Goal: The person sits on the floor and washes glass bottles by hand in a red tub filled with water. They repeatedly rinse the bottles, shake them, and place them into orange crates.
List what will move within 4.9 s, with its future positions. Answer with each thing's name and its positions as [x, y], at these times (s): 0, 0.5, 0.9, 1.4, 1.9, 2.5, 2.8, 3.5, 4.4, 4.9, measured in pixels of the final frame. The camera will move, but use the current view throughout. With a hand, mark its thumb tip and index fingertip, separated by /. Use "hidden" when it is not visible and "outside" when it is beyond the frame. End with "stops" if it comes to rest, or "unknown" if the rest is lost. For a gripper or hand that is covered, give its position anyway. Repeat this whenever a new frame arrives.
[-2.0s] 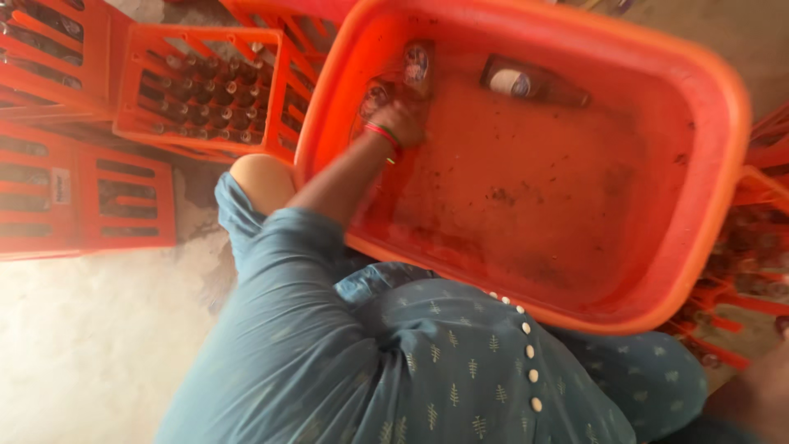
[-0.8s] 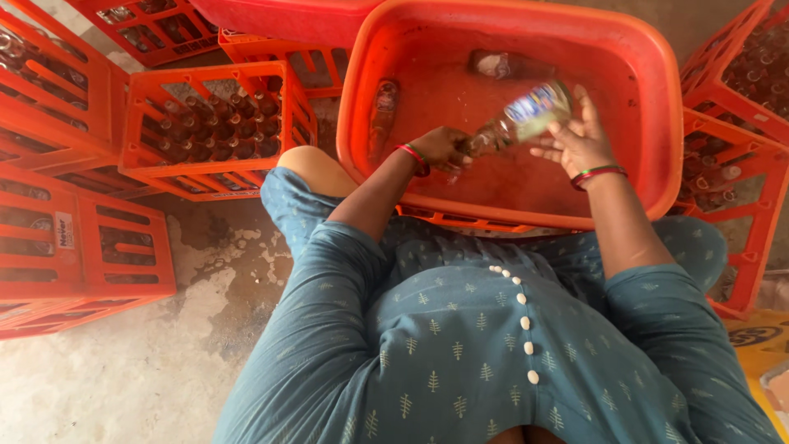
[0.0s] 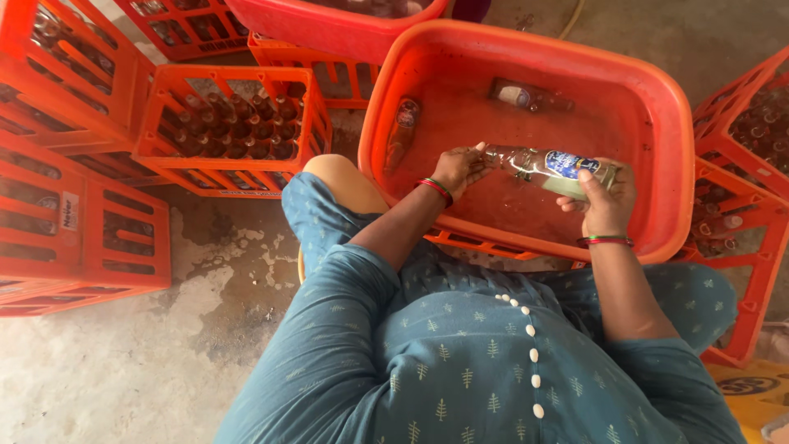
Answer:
clear glass bottle with blue label: [552, 169] [551, 167] [530, 164] [545, 150] [540, 159] [541, 161] [543, 166] [541, 164] [550, 145] [552, 162]
left hand: [480, 145]/[485, 154] [484, 135]/[478, 147] [489, 128]/[491, 113] [487, 119]/[495, 100] [472, 138]/[480, 144] [476, 141]/[482, 152] [476, 147]/[482, 154] [476, 143]/[483, 153] [503, 120]/[498, 111] [504, 137]/[504, 126]
right hand: [585, 173]/[597, 163] [576, 169]/[591, 155] [570, 170]/[544, 167] [577, 178]/[592, 153] [556, 189]/[586, 152] [557, 188]/[584, 151] [558, 190]/[584, 153] [559, 191]/[583, 154] [601, 159]/[590, 154] [600, 165]/[570, 171]

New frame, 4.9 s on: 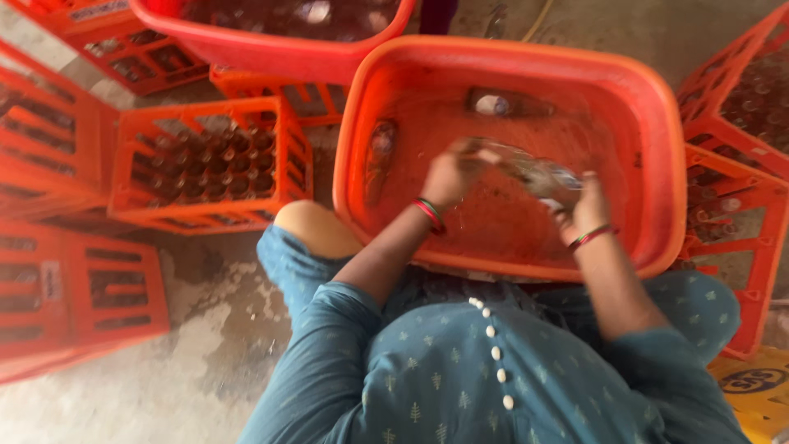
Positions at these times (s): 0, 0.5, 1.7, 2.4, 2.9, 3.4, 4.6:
clear glass bottle with blue label: [534, 175] [546, 179] [514, 171] [535, 186] [532, 176] [534, 182] [542, 168]
left hand: [481, 157]/[480, 144] [481, 153]/[478, 150] [467, 141]/[465, 145] [482, 160]/[486, 156] [476, 152]/[473, 153] [479, 156]/[474, 152] [468, 157]/[474, 164]
right hand: [583, 172]/[553, 179] [591, 168]/[564, 180] [573, 177]/[563, 169] [591, 176]/[564, 184] [577, 183]/[561, 181] [576, 173]/[557, 184] [582, 161]/[591, 152]

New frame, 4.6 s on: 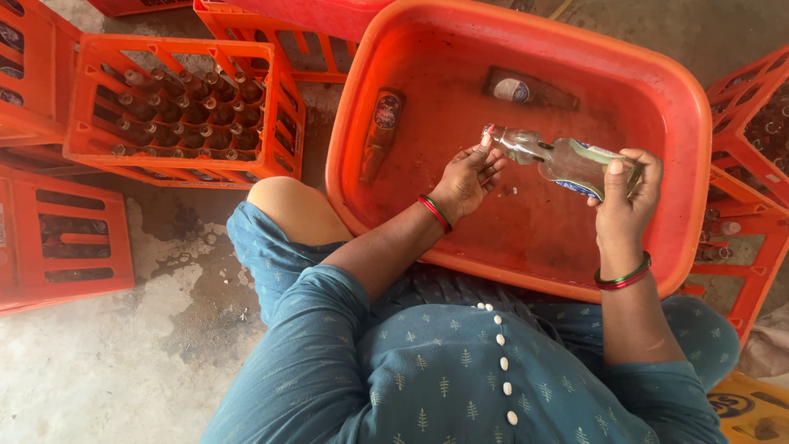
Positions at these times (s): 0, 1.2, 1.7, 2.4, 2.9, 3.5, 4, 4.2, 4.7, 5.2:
clear glass bottle with blue label: [567, 163] [571, 165] [571, 167] [567, 169] [573, 174] [573, 177] [575, 172] [575, 155] [647, 119] [707, 130]
left hand: [486, 139]/[490, 147] [488, 142]/[493, 153] [488, 141]/[492, 155] [487, 147]/[493, 156] [493, 154]/[499, 165] [496, 160]/[499, 172] [499, 149]/[501, 145] [524, 119]/[530, 101] [634, 198]/[650, 98] [676, 241]/[693, 110]
right hand: [616, 164]/[627, 154] [615, 165]/[628, 155] [614, 165]/[628, 155] [609, 170]/[627, 158] [614, 166]/[626, 160] [610, 165]/[625, 162] [625, 162]/[627, 163] [651, 151]/[595, 160] [661, 166]/[605, 194] [661, 167]/[600, 179]

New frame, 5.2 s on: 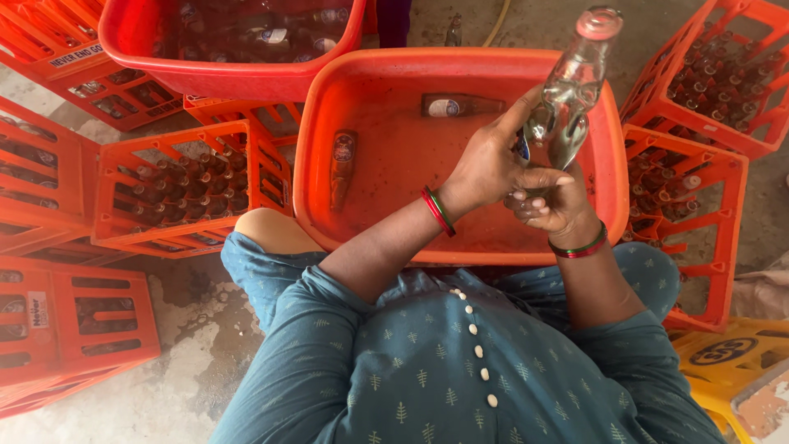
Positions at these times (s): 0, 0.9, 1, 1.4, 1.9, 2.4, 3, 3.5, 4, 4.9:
clear glass bottle with blue label: [565, 96] [540, 112] [542, 115] [492, 123] [463, 163] [457, 167] [459, 166] [462, 168] [490, 136] [519, 137]
left hand: [562, 186]/[540, 83] [545, 169]/[525, 85] [546, 173]/[524, 83] [485, 113]/[483, 95] [443, 154]/[443, 156] [439, 158]/[439, 162] [439, 156]/[438, 158] [425, 150]/[423, 155] [476, 117]/[480, 111] [451, 136]/[460, 141]
right hand: [557, 136]/[510, 156] [535, 143]/[497, 174] [535, 143]/[496, 177] [525, 151]/[517, 131] [480, 186]/[493, 154] [478, 187]/[490, 155] [478, 187]/[491, 155] [475, 190]/[487, 158] [500, 178]/[525, 142] [558, 162]/[555, 109]

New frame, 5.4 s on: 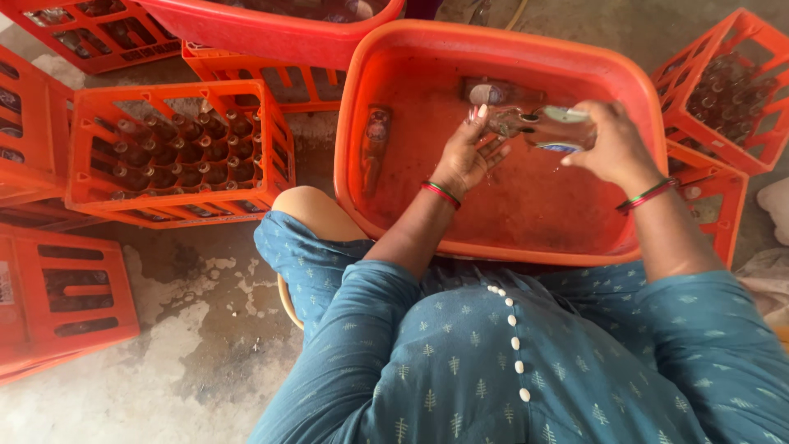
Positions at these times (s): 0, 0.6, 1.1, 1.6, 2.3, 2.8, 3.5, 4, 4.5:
clear glass bottle with blue label: [542, 127] [488, 162] [492, 161] [481, 153] [534, 148] [552, 125] [551, 126] [541, 136] [529, 145]
left hand: [482, 112]/[490, 115] [462, 149]/[457, 138] [462, 149]/[455, 141] [452, 127]/[457, 128] [542, 98]/[548, 91] [520, 91]/[525, 68] [482, 108]/[484, 94] [476, 119]/[476, 111] [465, 124]/[466, 123]
right hand: [567, 163]/[578, 110] [505, 191]/[514, 157] [503, 190]/[513, 155] [503, 182]/[506, 150] [520, 199]/[516, 162] [539, 170]/[583, 126] [564, 163]/[603, 121] [556, 170]/[587, 128] [548, 177]/[570, 134]

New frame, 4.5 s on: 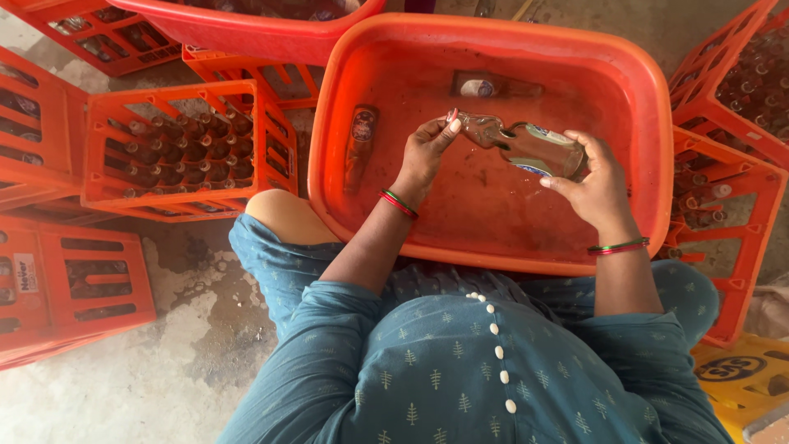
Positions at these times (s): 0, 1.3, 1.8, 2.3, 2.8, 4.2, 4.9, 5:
clear glass bottle with blue label: [524, 146] [530, 151] [570, 155] [566, 166] [542, 167] [527, 155] [576, 76] [579, 65]
left hand: [456, 124]/[460, 122] [460, 149]/[448, 144] [489, 166]/[490, 171] [494, 159]/[487, 184] [474, 137]/[472, 172] [470, 154]/[473, 156] [490, 99]/[495, 108] [487, 96]/[496, 103]
right hand: [543, 180]/[567, 134] [555, 178]/[572, 134] [618, 147]/[639, 117] [637, 129]/[627, 142] [600, 134]/[585, 162] [577, 123]/[575, 145] [654, 21]/[661, 38] [659, 13]/[669, 30]

